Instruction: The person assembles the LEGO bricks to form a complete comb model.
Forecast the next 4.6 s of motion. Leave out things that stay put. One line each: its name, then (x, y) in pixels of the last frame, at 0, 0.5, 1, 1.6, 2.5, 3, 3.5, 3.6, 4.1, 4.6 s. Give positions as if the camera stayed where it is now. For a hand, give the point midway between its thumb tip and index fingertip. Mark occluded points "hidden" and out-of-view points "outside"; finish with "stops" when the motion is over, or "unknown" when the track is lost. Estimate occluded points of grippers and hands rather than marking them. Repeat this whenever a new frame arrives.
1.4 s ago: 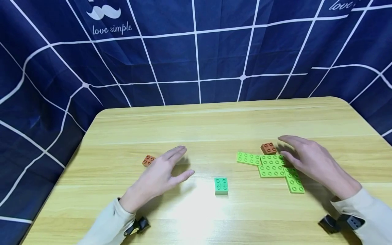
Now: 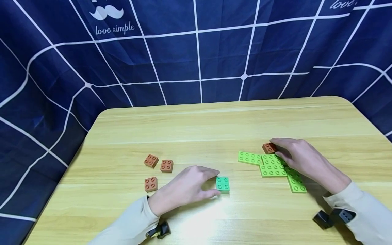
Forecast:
green 2x2 brick: (223, 184) (223, 184) (223, 181) (220, 175) stops
brown 2x2 brick: (269, 148) (269, 148) (269, 148) (269, 148) (268, 146) (265, 146) (263, 147) (262, 148) (259, 150) (255, 152)
left hand: (226, 186) (226, 187) (225, 183) (223, 176) (224, 175) stops
right hand: (281, 147) (281, 148) (280, 146) (279, 146) (277, 146) (274, 147) (272, 148) (271, 149) (267, 151) (261, 153)

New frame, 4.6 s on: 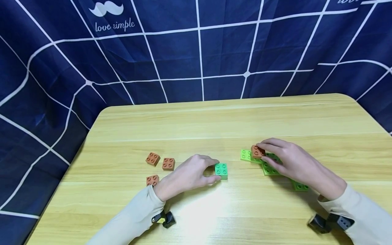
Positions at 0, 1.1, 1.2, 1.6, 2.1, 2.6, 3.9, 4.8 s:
brown 2x2 brick: (258, 152) (242, 161) (241, 161) (238, 163) (234, 166) (230, 168) (225, 170) (224, 169)
right hand: (263, 152) (249, 162) (248, 162) (244, 165) (241, 169) (237, 170) (231, 172) (231, 171)

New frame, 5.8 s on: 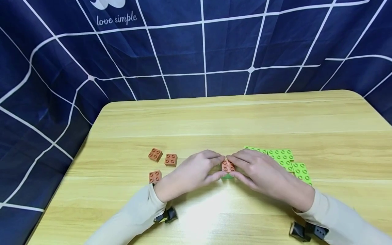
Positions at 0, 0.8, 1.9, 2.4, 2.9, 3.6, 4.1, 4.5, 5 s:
lime green 2x4 plate: (257, 150) (257, 150) (257, 150) (257, 150) (257, 150) (257, 150) (254, 153) (253, 153) (247, 153)
right hand: (234, 166) (235, 165) (236, 166) (235, 167) (248, 160) (260, 153) (262, 155) (261, 155) (257, 154)

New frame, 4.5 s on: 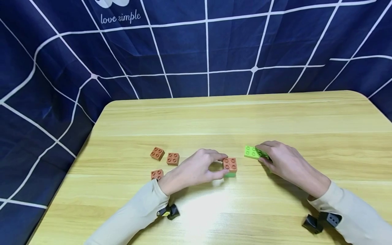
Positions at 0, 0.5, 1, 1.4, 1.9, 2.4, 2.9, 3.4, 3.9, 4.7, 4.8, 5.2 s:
lime green 2x4 plate: (255, 153) (250, 153) (242, 159) (237, 161) stops
left hand: (234, 165) (233, 166) (232, 165) (233, 168) (234, 163) (234, 163) (234, 163) (234, 164) (235, 164) (234, 162) (233, 160) (195, 155)
right hand: (264, 155) (259, 154) (251, 160) (244, 162) (241, 164) (239, 162) (237, 163) (237, 163) (236, 163) (239, 162) stops

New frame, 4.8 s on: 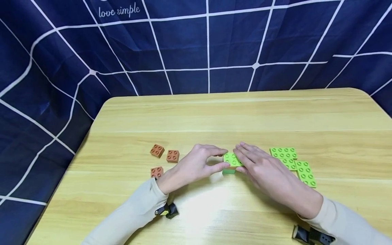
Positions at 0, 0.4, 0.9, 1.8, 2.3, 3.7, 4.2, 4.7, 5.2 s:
brown 2x2 brick: (157, 172) (157, 172) (157, 172) (159, 173) (163, 171) (196, 161) (205, 159) (211, 157) (222, 157)
left hand: (234, 158) (195, 153) (173, 162) (163, 176) (168, 172) (201, 162) (210, 160) (216, 158) (227, 158)

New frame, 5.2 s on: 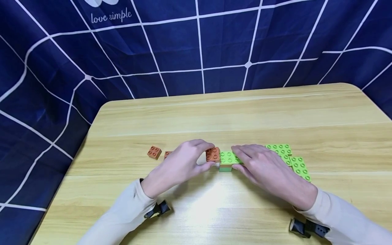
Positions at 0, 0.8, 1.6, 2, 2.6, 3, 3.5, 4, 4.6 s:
brown 2x2 brick: (213, 154) (223, 155) (225, 155) (226, 156) (226, 155) stops
left hand: (221, 156) (231, 156) (233, 159) (232, 157) (230, 156) stops

